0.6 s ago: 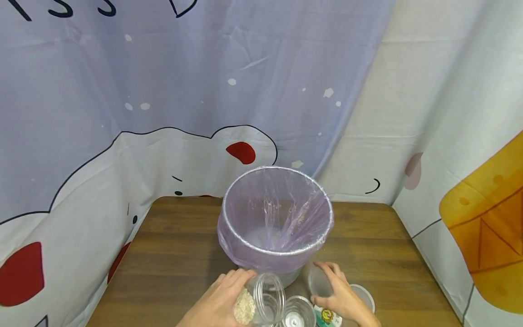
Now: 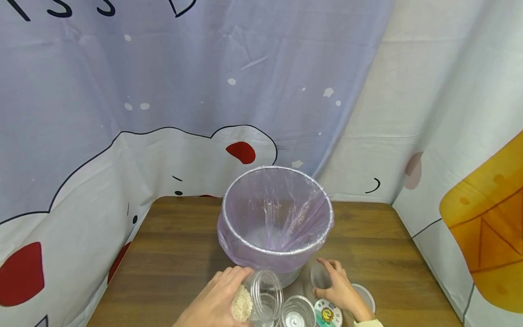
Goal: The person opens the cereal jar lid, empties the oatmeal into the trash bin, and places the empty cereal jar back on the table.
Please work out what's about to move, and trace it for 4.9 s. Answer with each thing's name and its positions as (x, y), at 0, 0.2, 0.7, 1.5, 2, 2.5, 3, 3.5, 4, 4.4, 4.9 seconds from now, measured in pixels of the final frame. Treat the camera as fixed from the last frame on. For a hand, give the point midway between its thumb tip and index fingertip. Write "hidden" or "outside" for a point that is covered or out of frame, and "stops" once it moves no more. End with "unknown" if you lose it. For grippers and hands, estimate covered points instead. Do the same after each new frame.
clear plastic cereal jar: (254, 297) (254, 297) (252, 295) (248, 290) (246, 289) (246, 282) (243, 280) (239, 277) (238, 271) (232, 265) (232, 258)
left hand: (252, 294) (251, 293) (249, 292) (245, 288) (245, 287) (242, 280) (240, 277) (235, 274) (233, 267) (228, 262) (228, 256)
right hand: (312, 271) (312, 269) (313, 268) (316, 270) (316, 269) (316, 270) (316, 270) (319, 259) (322, 252) (323, 247) (323, 241)

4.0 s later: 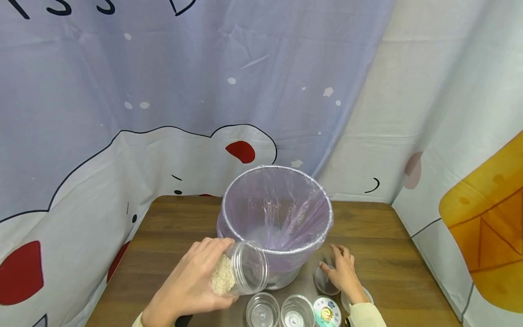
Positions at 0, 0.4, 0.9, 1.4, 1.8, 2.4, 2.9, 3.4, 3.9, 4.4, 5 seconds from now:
clear plastic cereal jar: (237, 270) (232, 264) (231, 258) (233, 252) (233, 246) (232, 242) (231, 234) (234, 228) (238, 221) (240, 215) (238, 208)
left hand: (232, 266) (228, 261) (227, 255) (227, 250) (229, 244) (226, 240) (225, 233) (227, 228) (231, 220) (234, 214) (235, 206)
right hand: (321, 251) (322, 246) (323, 241) (324, 234) (329, 227) (332, 216) (335, 201) (320, 189) (311, 192) (318, 195) (318, 194)

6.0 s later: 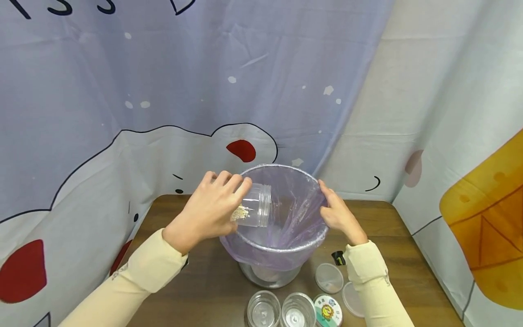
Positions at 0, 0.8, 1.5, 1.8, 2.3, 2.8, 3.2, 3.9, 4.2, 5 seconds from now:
left hand: (238, 201) (241, 192) (240, 195) (242, 194) (242, 194) (244, 194) (245, 194) (248, 194) stops

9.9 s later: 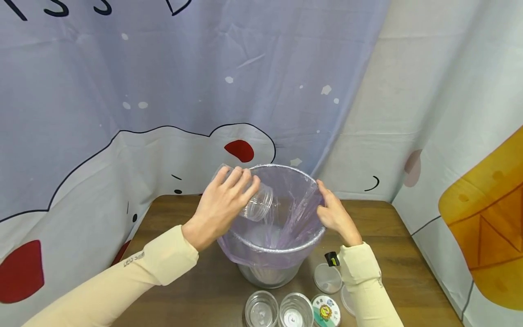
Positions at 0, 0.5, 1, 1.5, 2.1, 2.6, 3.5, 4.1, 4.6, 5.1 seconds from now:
clear plastic cereal jar: (244, 193) (240, 194) (232, 184) (228, 184) (217, 189) (208, 198) (195, 223) (191, 236) (196, 243) (201, 250)
left hand: (239, 190) (237, 190) (226, 182) (223, 186) (219, 190) (213, 197) (203, 222) (200, 236) (204, 245) (208, 250)

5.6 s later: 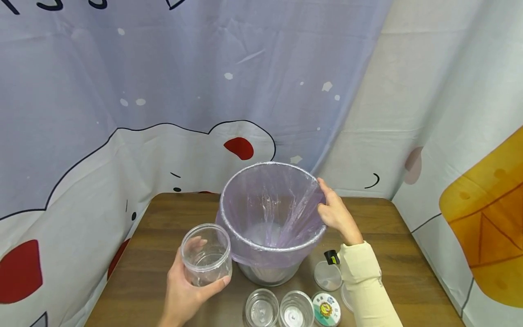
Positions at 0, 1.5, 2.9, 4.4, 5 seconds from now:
clear plastic cereal jar: (207, 256) (214, 276) (220, 293) (224, 299) (225, 299)
left hand: (212, 256) (220, 274) (225, 289) (228, 297) (229, 297)

